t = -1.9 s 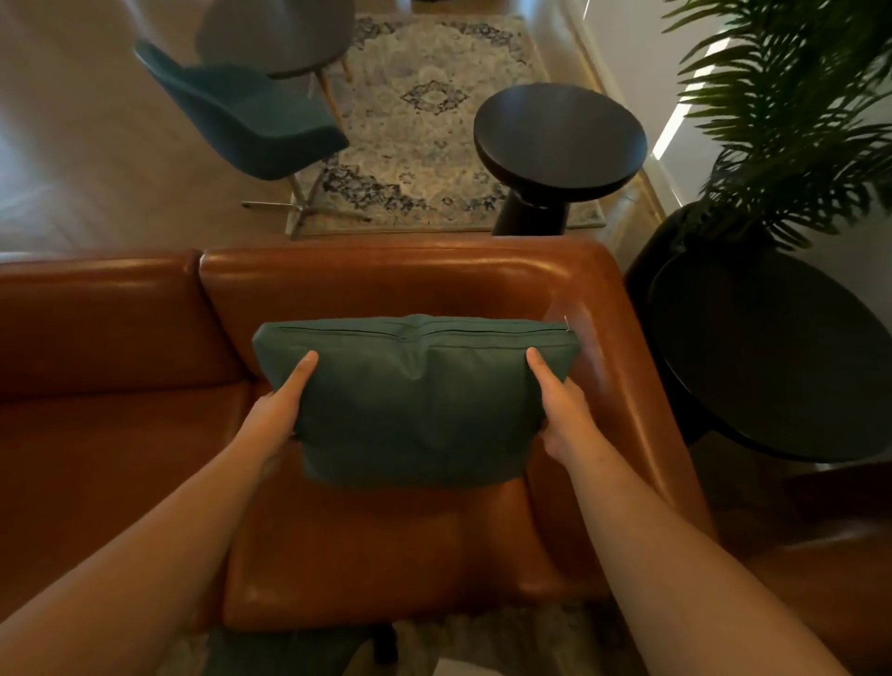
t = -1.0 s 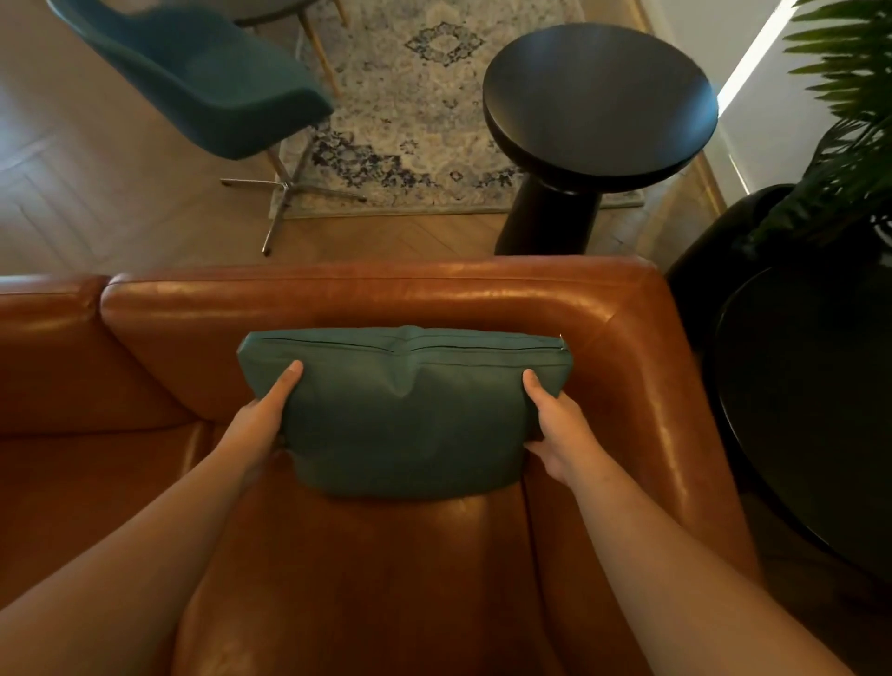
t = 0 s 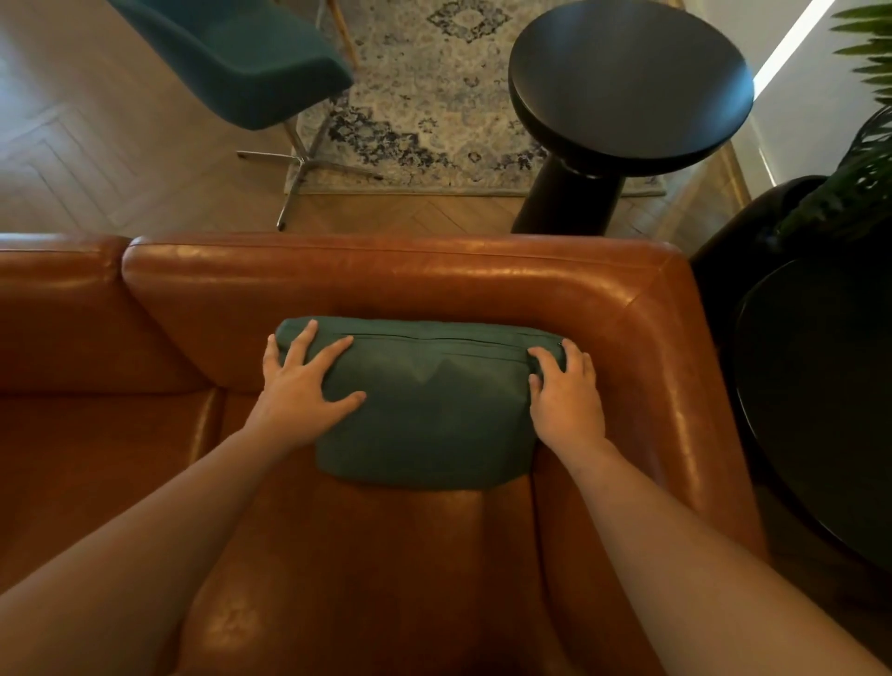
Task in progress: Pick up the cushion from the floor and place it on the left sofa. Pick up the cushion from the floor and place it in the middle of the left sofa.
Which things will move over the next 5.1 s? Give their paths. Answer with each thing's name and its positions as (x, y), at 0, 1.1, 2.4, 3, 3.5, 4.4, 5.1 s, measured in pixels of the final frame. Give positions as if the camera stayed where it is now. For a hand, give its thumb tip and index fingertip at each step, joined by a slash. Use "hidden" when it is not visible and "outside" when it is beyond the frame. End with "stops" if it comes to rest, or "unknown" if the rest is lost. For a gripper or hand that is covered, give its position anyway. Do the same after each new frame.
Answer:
left hand: (364, 393)/(345, 335) (288, 610)/(244, 497) outside outside outside outside outside
right hand: (536, 372)/(536, 346) (454, 566)/(473, 475) outside outside outside outside outside

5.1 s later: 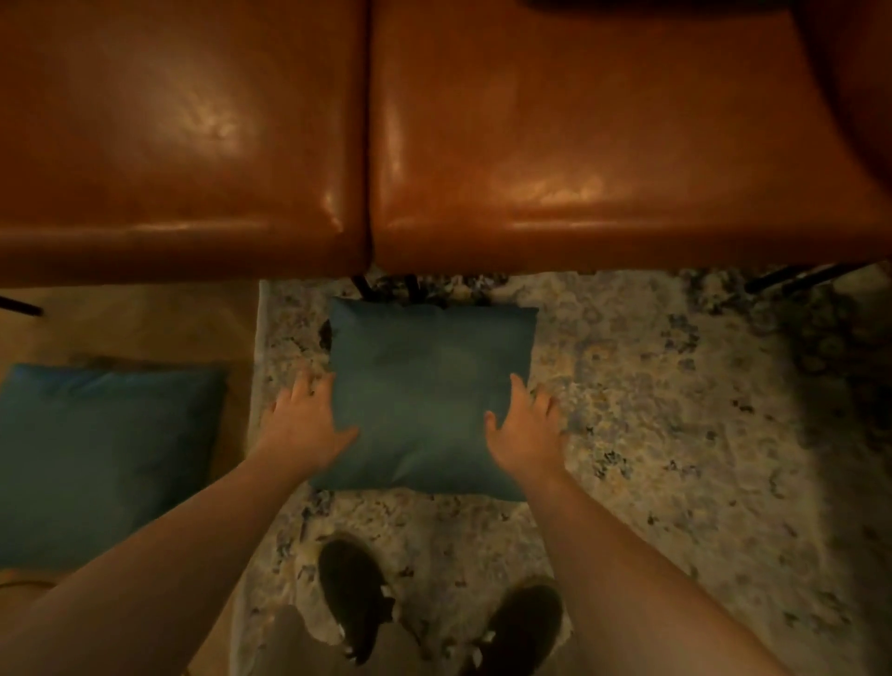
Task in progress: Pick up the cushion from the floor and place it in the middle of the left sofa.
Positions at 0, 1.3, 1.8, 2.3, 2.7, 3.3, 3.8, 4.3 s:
teal square cushion: (426, 397) (431, 411) (407, 335) (440, 310) (463, 151) outside outside outside
left hand: (359, 424)/(327, 369) (345, 390)/(344, 411) outside/(112, 341) unknown
right hand: (487, 412)/(517, 374) (527, 393)/(534, 384) (779, 205)/(658, 274) unknown

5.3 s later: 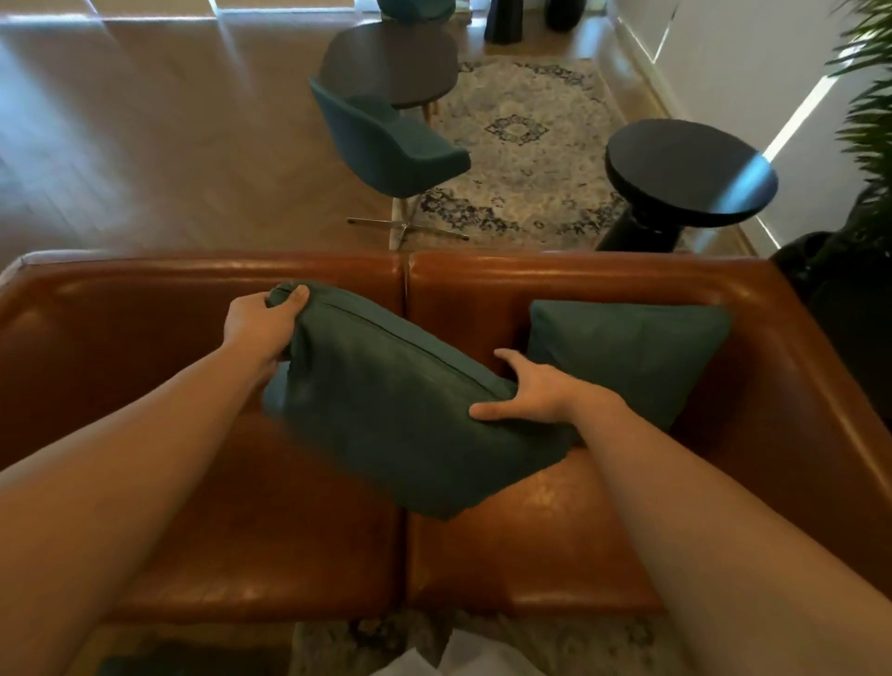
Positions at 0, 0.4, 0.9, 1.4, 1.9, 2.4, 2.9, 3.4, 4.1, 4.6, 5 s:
teal square cushion: (411, 401) (426, 386) (428, 390) (396, 392) (410, 376) (412, 368) stops
left hand: (306, 286)/(304, 295) (369, 283)/(309, 290) (430, 344)/(421, 354) (391, 340)/(378, 345) (401, 330)/(403, 329) (381, 314)/(337, 305) (345, 317)/(316, 328) (336, 312)/(319, 315) (354, 326)/(339, 308) (347, 333)/(334, 299) (344, 362)/(326, 318)
right hand: (465, 406)/(493, 358) (463, 367)/(494, 371) (446, 363)/(470, 392) (446, 339)/(422, 295) (453, 320)/(450, 321) (465, 335)/(470, 305) (477, 321)/(520, 301) (469, 327)/(497, 299) (477, 346)/(486, 316) (473, 347)/(494, 313) (469, 363)/(490, 324)

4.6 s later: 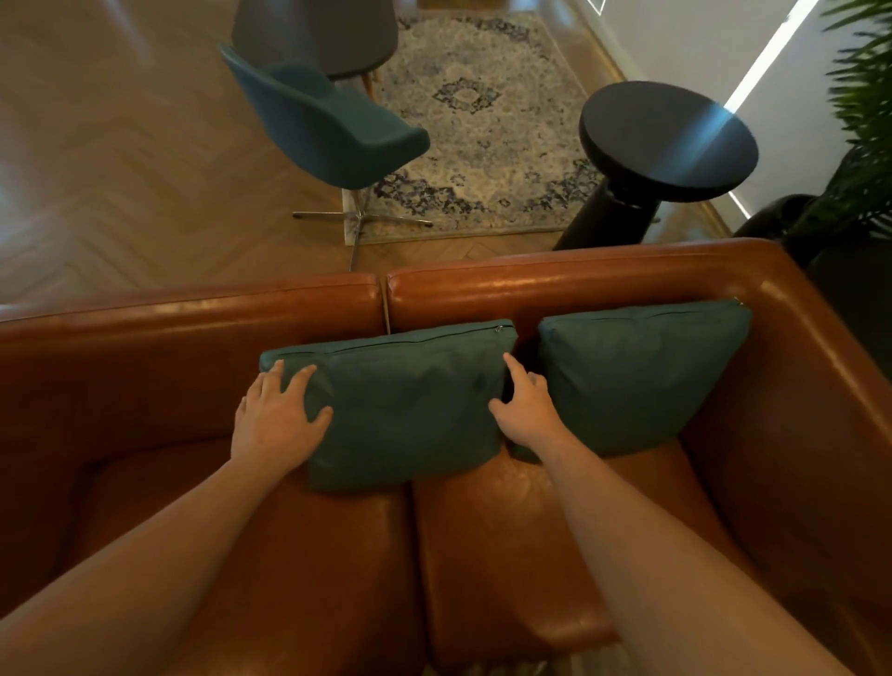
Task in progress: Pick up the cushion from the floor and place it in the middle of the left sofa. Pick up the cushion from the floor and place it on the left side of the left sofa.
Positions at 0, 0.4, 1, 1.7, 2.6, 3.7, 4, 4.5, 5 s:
left hand: (332, 404)/(307, 360) (339, 459)/(305, 400) outside/(303, 611) outside outside outside outside outside outside
right hand: (491, 399)/(509, 350) (497, 432)/(513, 375) (556, 589)/(559, 490) outside outside outside outside outside outside

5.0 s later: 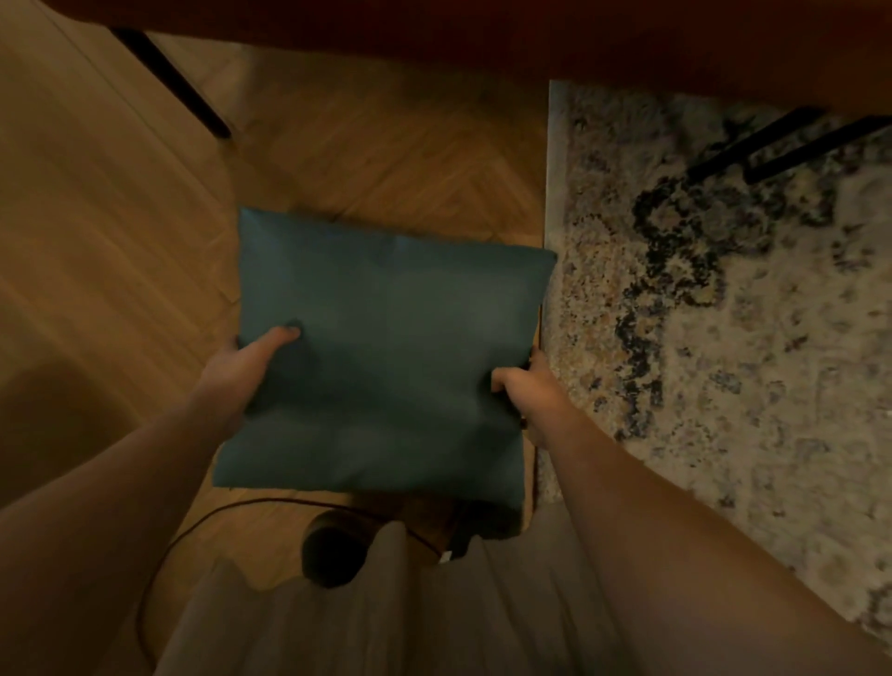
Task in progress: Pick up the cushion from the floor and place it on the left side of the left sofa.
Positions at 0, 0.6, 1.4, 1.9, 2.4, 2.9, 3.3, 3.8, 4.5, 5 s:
teal square cushion: (383, 360) (398, 347) outside hidden hidden hidden hidden hidden hidden outside
left hand: (296, 323)/(268, 337) (170, 367)/(152, 346) unknown
right hand: (492, 385)/(514, 343) (625, 471)/(634, 354) unknown

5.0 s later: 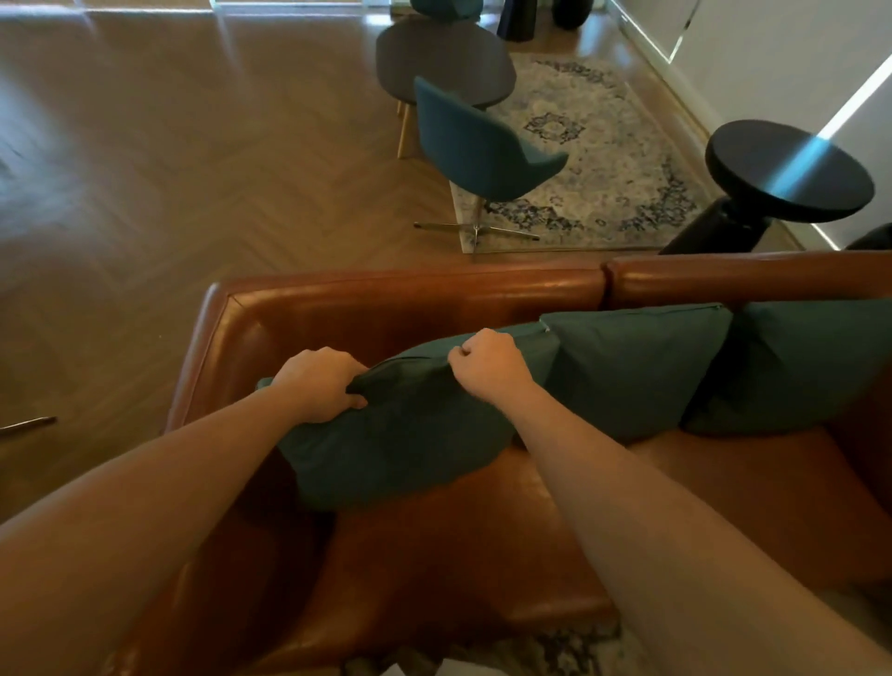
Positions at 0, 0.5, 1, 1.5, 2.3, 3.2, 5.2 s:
teal square cushion: (411, 415) (419, 390) (414, 363) (412, 358) (412, 362) (411, 358) hidden
left hand: (368, 398)/(378, 381) (371, 376)/(381, 367) (372, 349)/(373, 313) (366, 356)/(359, 323) (362, 341)/(312, 313) (340, 330)/(310, 304) unknown
right hand: (455, 349)/(463, 377) (481, 379)/(471, 318) (461, 347)/(460, 305) (462, 359)/(443, 319) (457, 342)/(472, 320) (473, 318)/(492, 293) unknown

